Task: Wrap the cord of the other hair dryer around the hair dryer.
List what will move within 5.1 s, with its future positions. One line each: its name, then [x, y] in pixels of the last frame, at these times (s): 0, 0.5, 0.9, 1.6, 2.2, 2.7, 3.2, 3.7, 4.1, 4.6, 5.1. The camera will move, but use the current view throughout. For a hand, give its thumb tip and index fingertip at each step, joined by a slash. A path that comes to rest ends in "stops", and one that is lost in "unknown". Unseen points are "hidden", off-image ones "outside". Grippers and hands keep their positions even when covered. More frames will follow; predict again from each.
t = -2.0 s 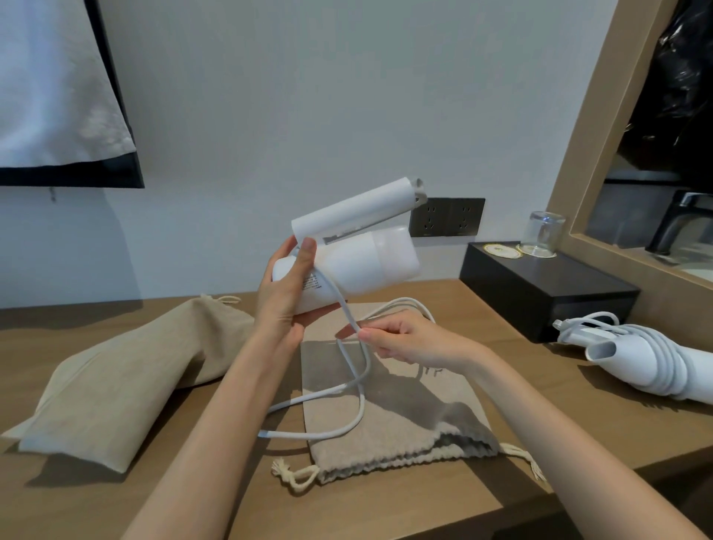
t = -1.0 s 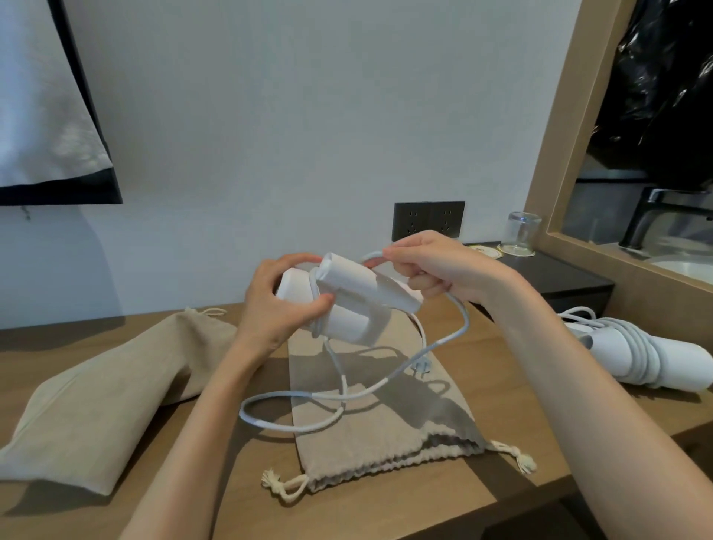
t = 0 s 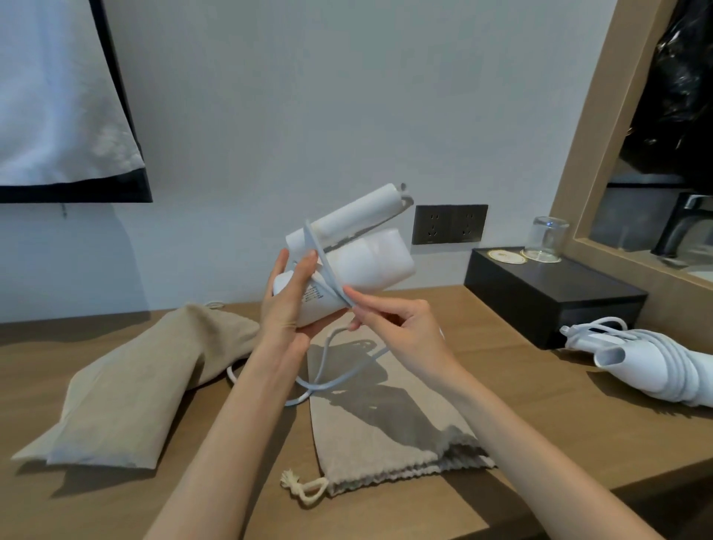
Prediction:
white folding hair dryer with cord: [343, 254] [362, 248] [346, 247] [378, 274] [376, 298] [345, 269] [335, 250] [343, 250] [355, 289] [353, 325] [354, 322]
left hand: [328, 252]/[300, 242] [365, 277]/[317, 244] [339, 264]/[296, 244] [346, 296]/[336, 245] [363, 330]/[359, 256] [344, 304]/[325, 239] [346, 273]/[299, 233] [341, 269]/[303, 251] [343, 290]/[326, 290] [353, 306]/[324, 314] [344, 316]/[352, 306]
right hand: [356, 308]/[346, 285] [370, 302]/[364, 286] [384, 308]/[368, 300] [430, 290]/[459, 299] [413, 259]/[411, 280] [391, 239]/[395, 279] [359, 266]/[346, 227] [369, 311]/[357, 266] [372, 325]/[362, 299] [371, 344]/[361, 324] [361, 347]/[347, 315]

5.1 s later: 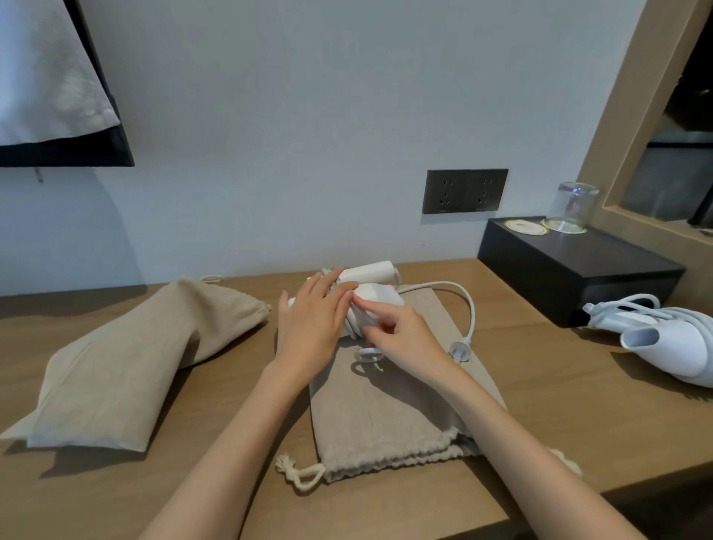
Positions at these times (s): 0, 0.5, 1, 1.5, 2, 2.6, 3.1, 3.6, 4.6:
white folding hair dryer with cord: [356, 298] [356, 297] [361, 300] [353, 297] [351, 301] [362, 228] [415, 297] [431, 317] [407, 296]
left hand: [346, 292]/[355, 281] [335, 291]/[340, 282] [340, 291]/[346, 286] [344, 292]/[343, 272] [348, 341]/[340, 275] [356, 282]/[329, 231] [378, 309]/[365, 272] [386, 323]/[409, 289] [330, 318]/[373, 242]
right hand: [364, 325]/[349, 290] [453, 339]/[446, 328] [390, 287]/[384, 269] [361, 310]/[367, 326] [364, 320]/[364, 332] [406, 282]/[391, 293] [492, 293]/[483, 281] [474, 237]/[460, 239] [433, 243]/[426, 231]

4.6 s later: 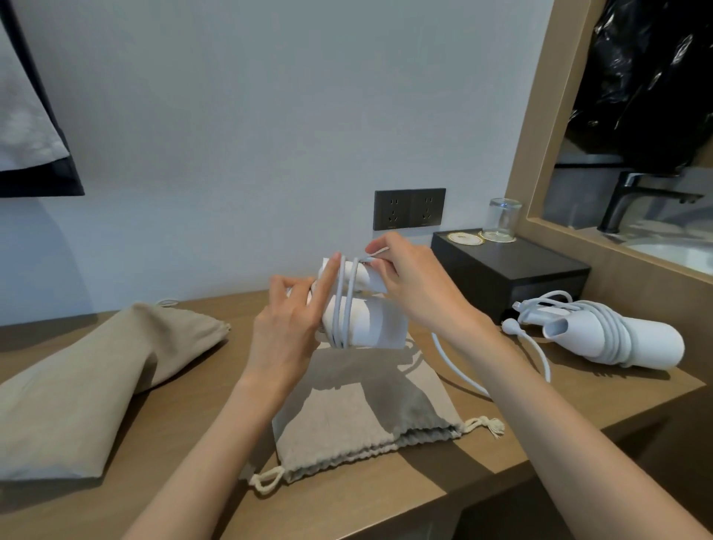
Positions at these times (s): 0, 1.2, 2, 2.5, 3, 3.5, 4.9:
white folding hair dryer with cord: [356, 305] [332, 269] [378, 303] [380, 334] [362, 316] [341, 313] [333, 328]
left hand: [287, 331]/[322, 258] [323, 317]/[301, 243] [351, 347]/[347, 276] [319, 334]/[361, 309] [330, 350]/[353, 278] [314, 345]/[326, 268] [323, 356]/[341, 295]
right hand: [374, 256]/[368, 246] [368, 321]/[344, 316] [424, 335]/[442, 351] [442, 278]/[417, 296] [384, 258]/[373, 280] [346, 292]/[340, 293] [361, 326]/[349, 310]

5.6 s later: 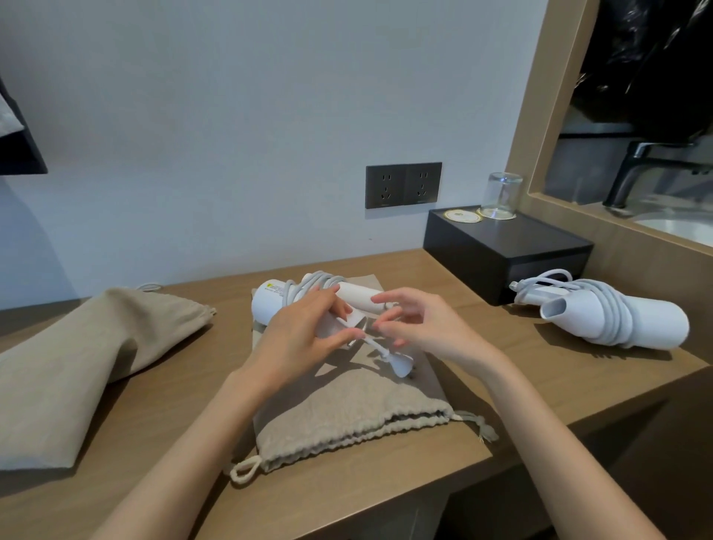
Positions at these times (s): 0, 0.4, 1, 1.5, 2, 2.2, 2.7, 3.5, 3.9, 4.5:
white folding hair dryer with cord: [315, 305] [320, 308] [314, 292] [317, 291] [318, 292] [320, 291] [327, 286] stops
left hand: [365, 332]/[349, 305] [368, 354]/[348, 316] [345, 310]/[333, 292] [359, 317]/[343, 314] [358, 312]/[354, 315] [362, 309]/[352, 319] [361, 311]/[348, 322] [355, 311]/[350, 317] [348, 311]/[343, 286] [341, 312]/[345, 277]
right hand: [378, 325]/[371, 301] [383, 311]/[374, 317] [372, 274]/[370, 283] [374, 276]/[374, 283] [380, 276]/[376, 287] [383, 278]/[380, 292] [384, 283]/[384, 302] [363, 299]/[368, 317] [377, 300]/[370, 315] [391, 305]/[383, 313]

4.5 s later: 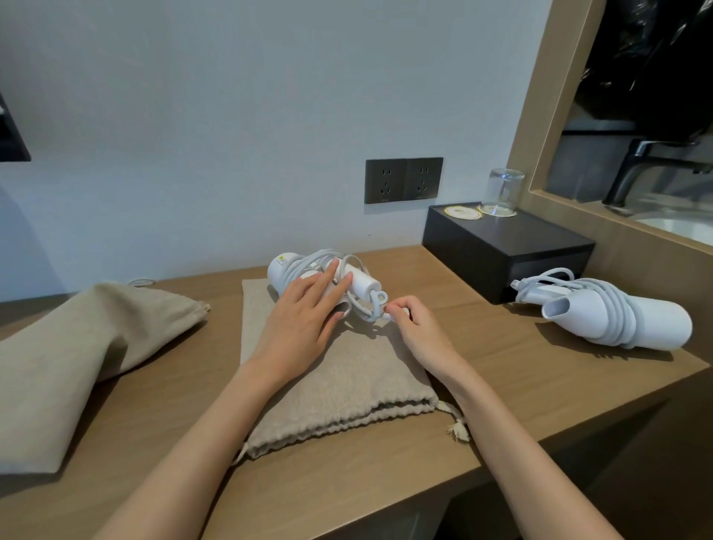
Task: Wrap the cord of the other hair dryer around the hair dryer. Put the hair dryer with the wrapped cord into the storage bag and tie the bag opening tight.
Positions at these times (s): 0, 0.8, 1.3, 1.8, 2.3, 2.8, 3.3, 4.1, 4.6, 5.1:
white folding hair dryer with cord: [323, 283] [328, 283] [320, 283] [336, 278] [408, 264] [418, 265] stops
beige drawstring storage bag: [332, 363] [332, 363] [332, 363] [332, 363] [332, 363] [332, 363] [332, 363] [338, 284] [317, 284] [229, 368]
left hand: [340, 310]/[344, 273] [337, 311]/[348, 280] [309, 298]/[301, 263] [331, 315]/[319, 266] [335, 326]/[337, 293] [332, 327]/[334, 305] [302, 310]/[307, 297] [266, 250]/[273, 230] [282, 284]/[275, 232] [253, 414]/[279, 358]
right hand: [392, 304]/[383, 311] [435, 311]/[424, 311] [349, 274]/[357, 260] [366, 273]/[371, 254] [434, 264]/[444, 244] [445, 265]/[452, 257] [381, 294]/[375, 279] [390, 269]/[396, 283] [377, 223]/[355, 226] [392, 312]/[349, 314]

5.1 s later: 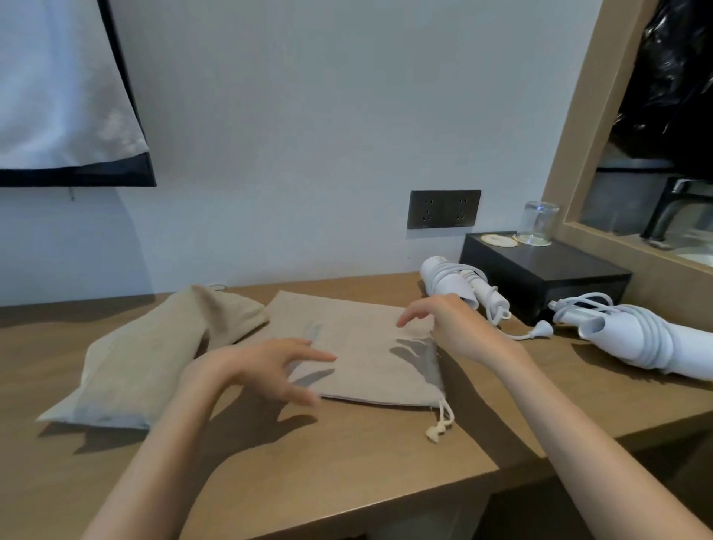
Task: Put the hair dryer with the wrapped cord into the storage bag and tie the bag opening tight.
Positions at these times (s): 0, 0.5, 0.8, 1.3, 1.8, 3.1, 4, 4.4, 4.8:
white folding hair dryer with cord: [460, 285] [460, 285] [460, 285] [460, 285] [455, 280] [407, 292] [373, 330] [379, 335] [379, 335]
beige drawstring storage bag: [340, 347] [340, 347] [340, 347] [340, 347] [284, 320] [302, 299] [310, 288] [330, 296] [335, 296]
left hand: [318, 400]/[337, 357] [313, 334]/[314, 316] [269, 328]/[265, 312] [328, 315]/[328, 301] [371, 323]/[354, 305] [340, 277]/[340, 273] [368, 282]/[368, 278] [368, 288]/[372, 285] [370, 289]/[373, 286]
right hand: [437, 323]/[398, 323] [355, 348]/[356, 327] [313, 340]/[315, 322] [388, 305]/[384, 290] [430, 287]/[461, 272] [412, 337]/[424, 277] [369, 357]/[369, 314] [444, 316]/[452, 348] [447, 302]/[442, 301]

